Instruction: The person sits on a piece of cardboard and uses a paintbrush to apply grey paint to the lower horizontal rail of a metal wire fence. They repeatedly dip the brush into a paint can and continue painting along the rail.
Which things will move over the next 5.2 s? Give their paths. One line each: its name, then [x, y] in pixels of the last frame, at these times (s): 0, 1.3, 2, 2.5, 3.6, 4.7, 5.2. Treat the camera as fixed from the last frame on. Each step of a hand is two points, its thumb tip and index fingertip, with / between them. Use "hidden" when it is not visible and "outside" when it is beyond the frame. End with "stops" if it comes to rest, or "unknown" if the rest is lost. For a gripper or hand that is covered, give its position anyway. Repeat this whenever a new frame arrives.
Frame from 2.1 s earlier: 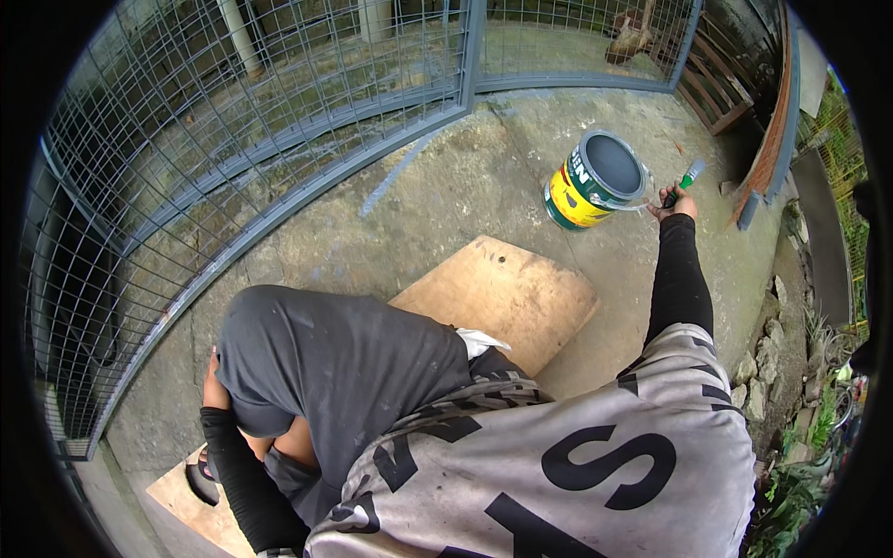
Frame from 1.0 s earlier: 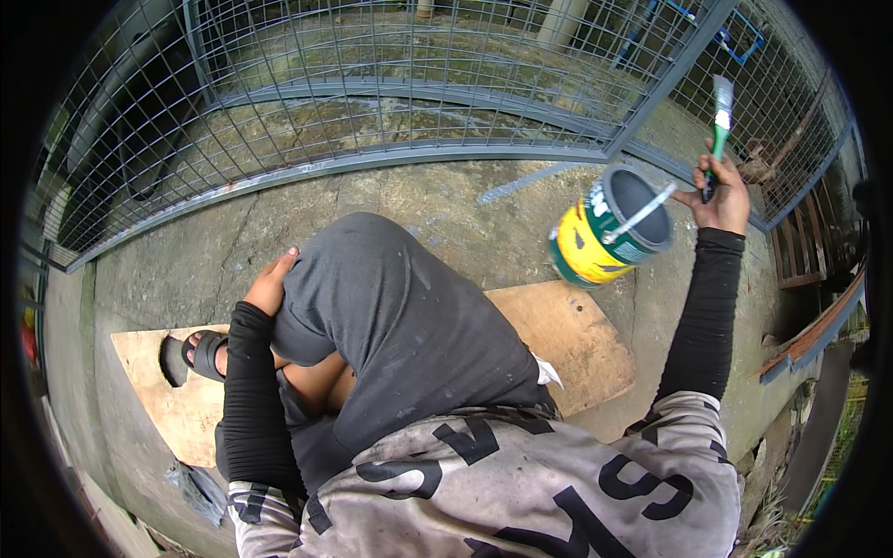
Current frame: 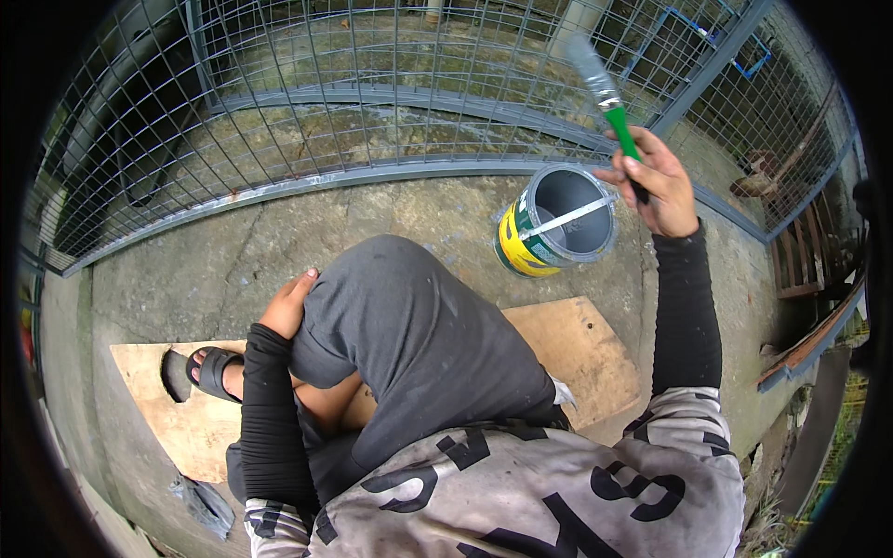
green-handled paintbrush: [615, 119] [559, 221] [618, 173] [616, 163] [622, 195] [564, 131] [382, 185]
left hand: [308, 270]/[317, 278] [320, 269]/[328, 278] [296, 324]/[291, 300] [151, 394]/[143, 359] [397, 374]/[398, 358] [400, 378]/[400, 363] [402, 384]/[402, 365]
right hand: [627, 157]/[607, 130] [579, 221]/[569, 220] [649, 173]/[648, 166] [640, 135]/[644, 139] [639, 180]/[641, 168] [629, 141]/[611, 135] [427, 174]/[405, 181]

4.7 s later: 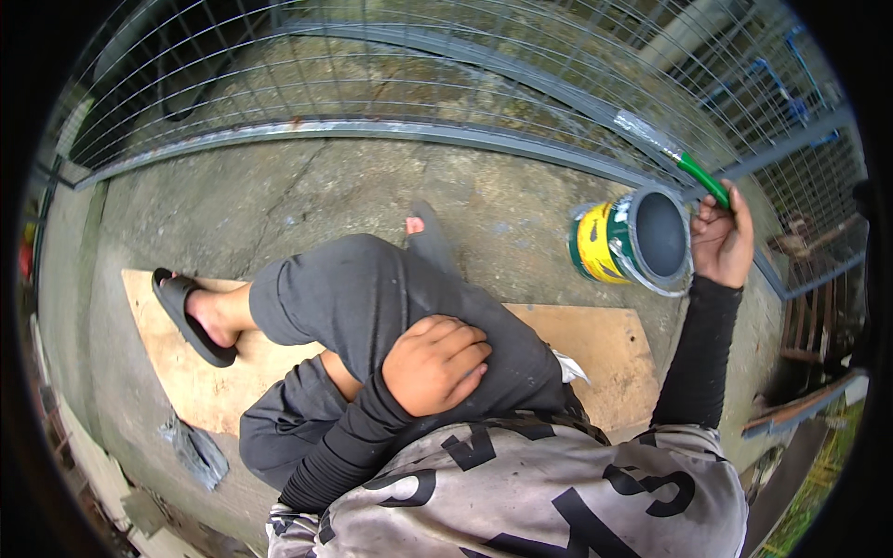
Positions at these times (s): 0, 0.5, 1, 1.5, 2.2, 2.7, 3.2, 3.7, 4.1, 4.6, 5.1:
green-handled paintbrush: [682, 160] [476, 151] [368, 130] [439, 135] [411, 130] [440, 138] [365, 146] [455, 175] [382, 158] [371, 157] [455, 171]
right hand: [737, 194]/[721, 181] [529, 153]/[502, 153] [380, 130]/[380, 127] [449, 128]/[452, 134] [414, 125]/[426, 134] [437, 144]/[449, 142] [383, 171]/[375, 162] [467, 207]/[457, 192] [403, 195]/[395, 183] [397, 185]/[397, 180] [469, 208]/[465, 203]

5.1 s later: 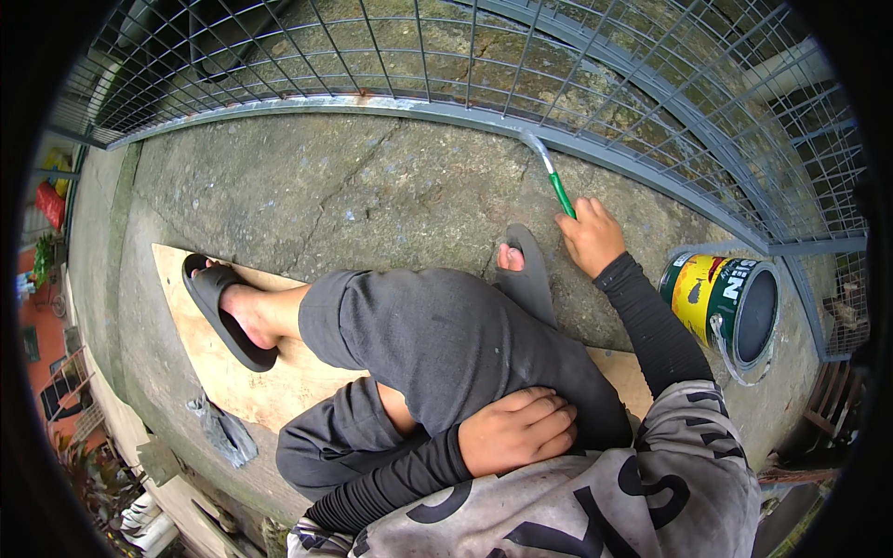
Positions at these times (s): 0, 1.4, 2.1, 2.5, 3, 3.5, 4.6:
green-handled paintbrush: [557, 183] [494, 160] [537, 159] [571, 166] [552, 135] [529, 149] [548, 139]
right hand: [566, 230]/[562, 223] [520, 206]/[519, 201] [548, 196]/[541, 192] [583, 183]/[570, 182] [558, 163]/[546, 160] [519, 174]/[512, 173] [546, 170]/[536, 164]

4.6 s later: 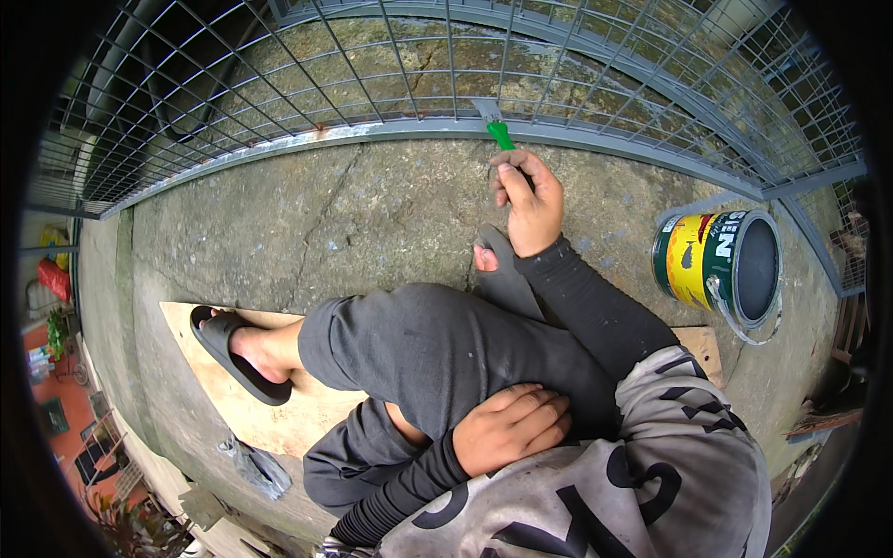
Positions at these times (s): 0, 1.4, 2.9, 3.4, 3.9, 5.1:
green-handled paintbrush: [500, 134] [486, 144] [546, 151] [525, 141] [518, 138] [539, 147]
right hand: [503, 165]/[493, 161] [481, 169]/[473, 167] [548, 172]/[540, 165] [541, 155]/[533, 152] [520, 148]/[512, 146] [545, 180]/[534, 180]

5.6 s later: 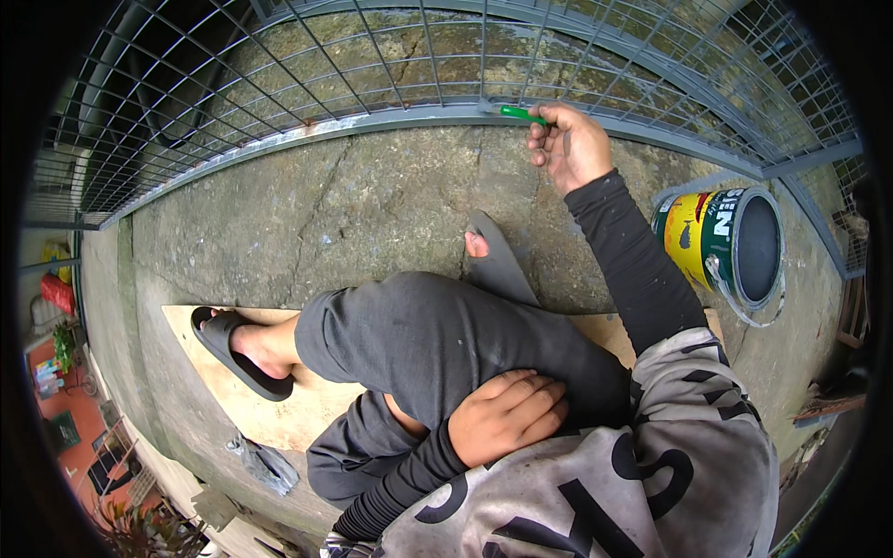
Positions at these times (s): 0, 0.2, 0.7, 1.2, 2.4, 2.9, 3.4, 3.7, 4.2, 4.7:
green-handled paintbrush: [515, 113] [526, 105] [536, 106] [512, 99] [512, 139] [491, 129] [467, 122] [454, 119] [478, 124] [558, 151]
right hand: [544, 108]/[533, 114] [556, 104]/[542, 105] [540, 98]/[550, 101] [514, 90]/[524, 95] [504, 167]/[500, 151] [479, 162]/[470, 143] [459, 133]/[452, 111] [447, 126]/[443, 106] [459, 145]/[448, 121] [554, 160]/[562, 151]

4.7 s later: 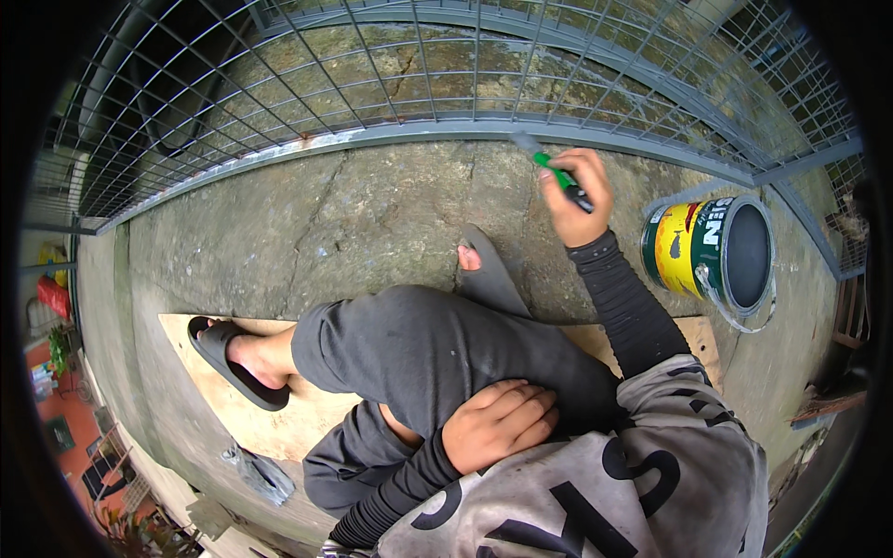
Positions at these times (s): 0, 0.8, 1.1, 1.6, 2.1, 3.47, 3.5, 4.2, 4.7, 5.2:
green-handled paintbrush: [550, 166] [575, 153] [745, 182] [731, 243] [703, 231] [778, 235] [781, 240] [776, 230] [783, 216] [735, 106]
right hand: [546, 174]/[554, 166] [574, 160]/[583, 154] [764, 181]/[758, 180] [733, 245]/[730, 234] [702, 249]/[696, 234] [810, 204]/[801, 222] [808, 207]/[801, 225] [794, 197]/[793, 214] [815, 183]/[806, 200] [790, 136]/[763, 125]

